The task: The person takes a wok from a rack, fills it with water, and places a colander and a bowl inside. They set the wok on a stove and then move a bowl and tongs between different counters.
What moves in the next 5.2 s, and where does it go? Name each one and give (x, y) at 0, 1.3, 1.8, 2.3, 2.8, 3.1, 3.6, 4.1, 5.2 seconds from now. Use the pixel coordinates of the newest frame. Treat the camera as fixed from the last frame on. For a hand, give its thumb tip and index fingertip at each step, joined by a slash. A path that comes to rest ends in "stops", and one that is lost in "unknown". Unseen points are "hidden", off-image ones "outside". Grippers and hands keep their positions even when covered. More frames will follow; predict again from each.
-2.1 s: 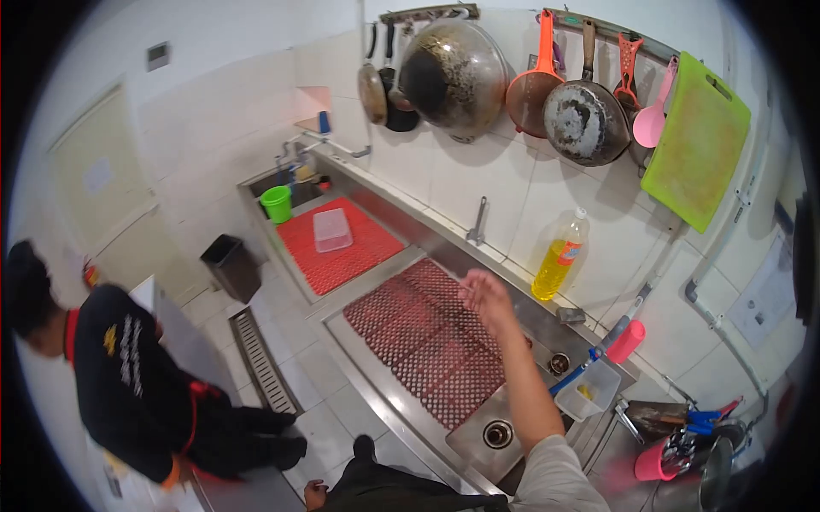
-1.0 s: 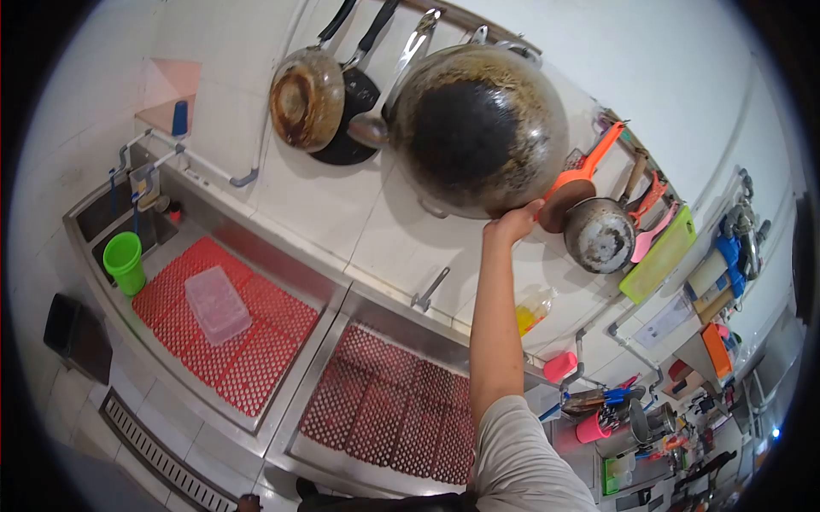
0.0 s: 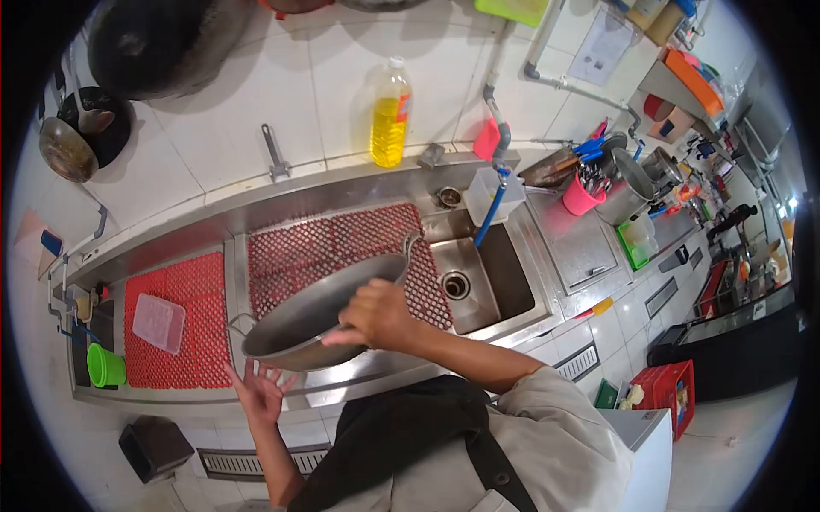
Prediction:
large two-handled metal wok: (327, 314) (485, 270) (485, 270) (488, 269) (485, 269) (484, 268) (490, 270) (480, 267) (487, 270)
left hand: (229, 360)/(260, 346) (445, 308)/(443, 297) (441, 305)/(443, 297) (445, 302)/(446, 292) (444, 305)/(444, 294) (444, 304)/(445, 293) (450, 307)/(448, 292) (438, 308)/(440, 296) (448, 299)/(430, 282)
right hand: (333, 341)/(353, 323) (510, 177)/(505, 172) (507, 170)/(506, 170) (513, 182)/(509, 178) (502, 173)/(512, 182) stops

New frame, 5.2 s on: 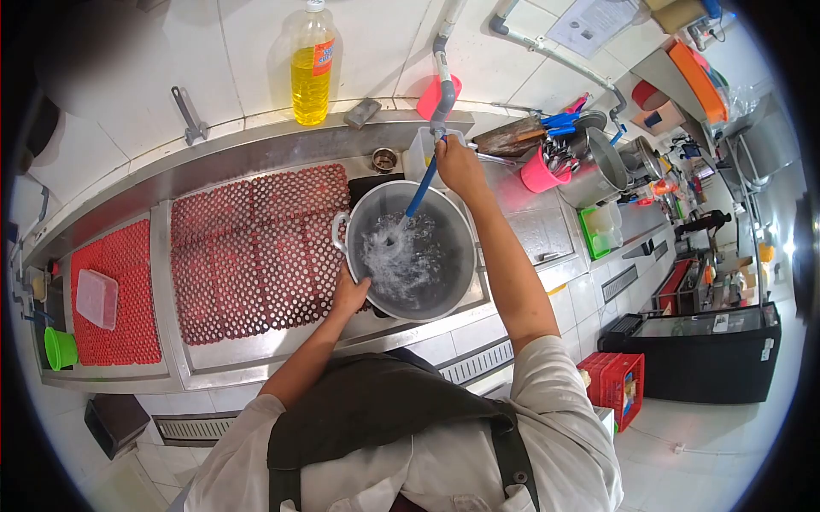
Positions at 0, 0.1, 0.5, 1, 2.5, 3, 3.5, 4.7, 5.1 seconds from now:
large two-handled metal wok: (410, 251) (411, 251) (411, 252) (411, 252) (409, 251) (412, 251) (440, 265) (618, 357) (652, 343)
left hand: (366, 278)/(348, 257) (366, 279)/(350, 259) (364, 277)/(348, 260) (364, 279)/(349, 264) (366, 278)/(353, 262) (336, 220)/(338, 215) (352, 226)/(358, 223) (606, 291)/(605, 295) (648, 292)/(647, 295)
right hand: (441, 142)/(448, 148) (440, 144)/(447, 150) (448, 151)/(443, 135) (445, 151)/(443, 135) (432, 140)/(446, 140) (485, 241)/(483, 240) (512, 259)/(507, 255) (639, 386)/(638, 380) (664, 375)/(663, 372)

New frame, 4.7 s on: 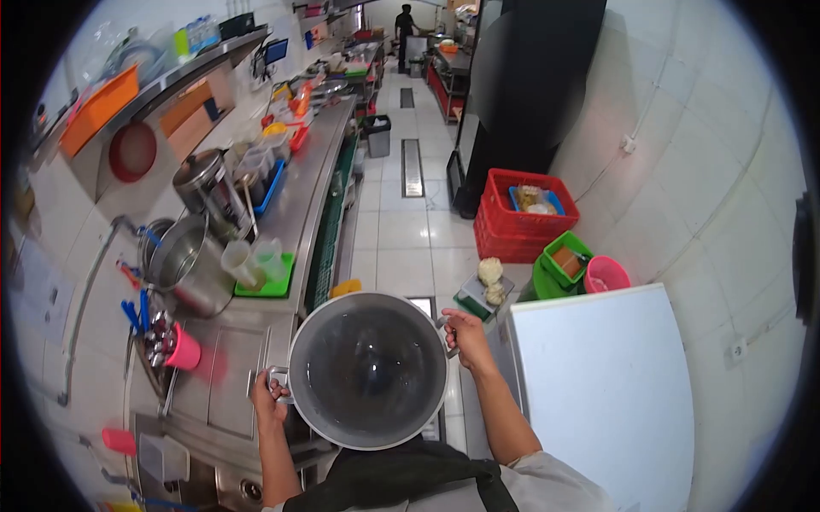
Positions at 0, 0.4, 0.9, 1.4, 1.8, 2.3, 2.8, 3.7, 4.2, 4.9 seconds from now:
large two-handled metal wok: (368, 370) (411, 250) (429, 154) (424, 105) (421, 84) (421, 68) (420, 59) (429, 47) (444, 48) (451, 49)
left hand: (263, 369)/(272, 369) (329, 235)/(335, 236) (376, 136)/(380, 138) (385, 93)/(387, 95) (389, 75)/(391, 77) (395, 60)/(397, 62) (399, 53)/(400, 55) (416, 41)/(417, 42) (436, 40)/(437, 41) (445, 40)/(446, 42)
right hand: (451, 319)/(443, 312) (484, 211)/(479, 213) (482, 135)/(480, 136) (461, 93)/(459, 93) (451, 74)/(450, 74) (444, 60)/(444, 61) (440, 52)/(440, 52) (446, 44)/(446, 45) (459, 47)/(459, 47) (464, 48)/(463, 48)

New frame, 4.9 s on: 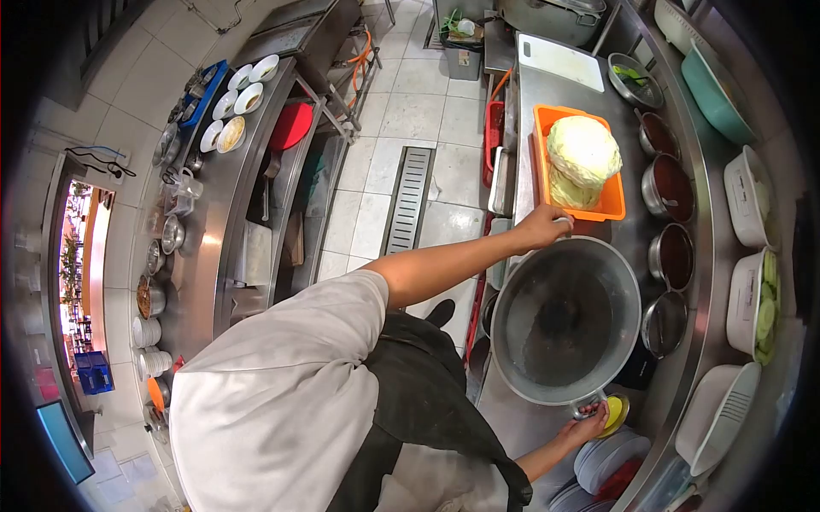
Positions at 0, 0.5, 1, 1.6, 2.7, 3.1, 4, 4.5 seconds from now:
left hand: (573, 226)/(571, 226) (556, 232)/(560, 218) (418, 318)/(427, 319) (306, 311)/(311, 308) (333, 275)/(328, 270) (332, 273)/(330, 267) (294, 203)/(294, 191) (292, 204)/(291, 189)
right hand: (604, 405)/(604, 402) (603, 401)/(603, 399) (557, 360)/(580, 357) (345, 315)/(354, 310) (375, 268)/(383, 268) (378, 265)/(386, 266) (356, 235)/(357, 232) (361, 209)/(362, 204)

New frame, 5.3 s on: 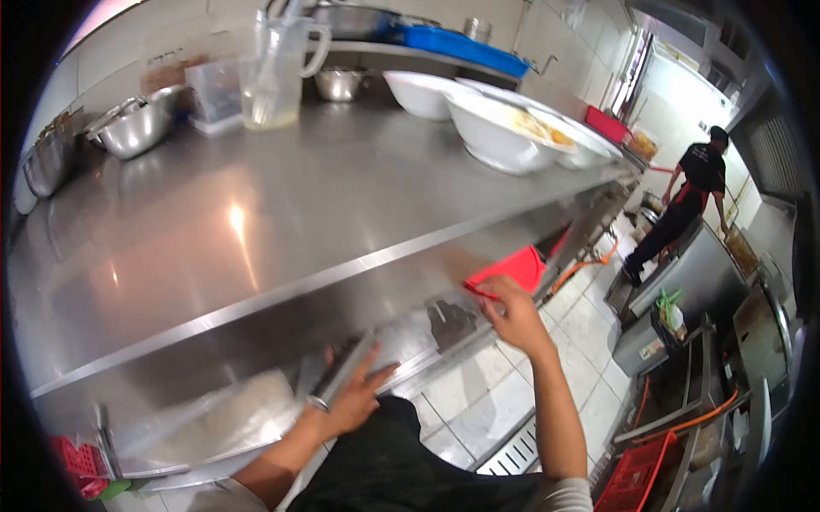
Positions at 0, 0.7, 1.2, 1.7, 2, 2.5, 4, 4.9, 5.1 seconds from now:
perforated steel colander: hidden hidden hidden (540, 305) (535, 387) (515, 444) (464, 487) (473, 494) (470, 494)
small shiny steel bowl: hidden hidden hidden (542, 289) (538, 378) (518, 431) (447, 473) (458, 483) (466, 485)
left hand: (373, 403)/(396, 369) (373, 397)/(387, 364) (379, 401)/(395, 366) (381, 410)/(397, 365) (388, 409)/(403, 365) (470, 447)/(484, 426) (457, 449)/(465, 437) (469, 457)/(475, 445) (478, 460)/(482, 449)
right hand: (486, 303)/(483, 288) (475, 258)/(471, 254) (489, 232)/(483, 225) (546, 351)/(559, 340) (541, 435)/(552, 427) (512, 476)/(525, 468) outside/(492, 504) outside outside

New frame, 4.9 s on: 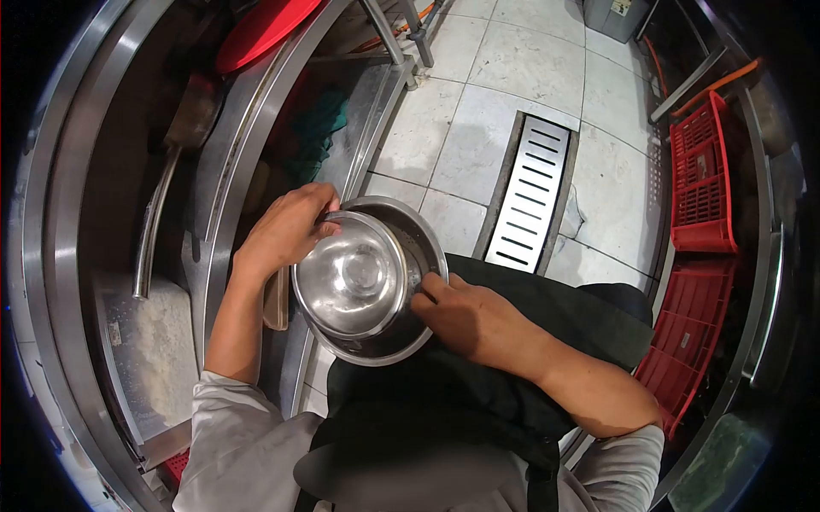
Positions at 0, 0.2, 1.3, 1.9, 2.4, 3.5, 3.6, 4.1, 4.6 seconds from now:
perforated steel colander: (372, 282) (374, 284) (391, 308) (406, 263) (487, 234) (200, 432) (203, 492) hidden hidden
small stained steel bowl: hidden (401, 259) (395, 286) (384, 248) (496, 223) hidden hidden hidden hidden
left hand: (340, 229)/(328, 208) (342, 227)/(333, 209) outside (409, 109)/(427, 63) (426, 208)/(437, 167) (119, 401)/(106, 323) (121, 465)/(88, 377) unknown
right hand: (438, 320)/(432, 311) (443, 325)/(432, 312) (443, 383)/(436, 363) (484, 321)/(476, 309) (532, 284)/(537, 248) unknown

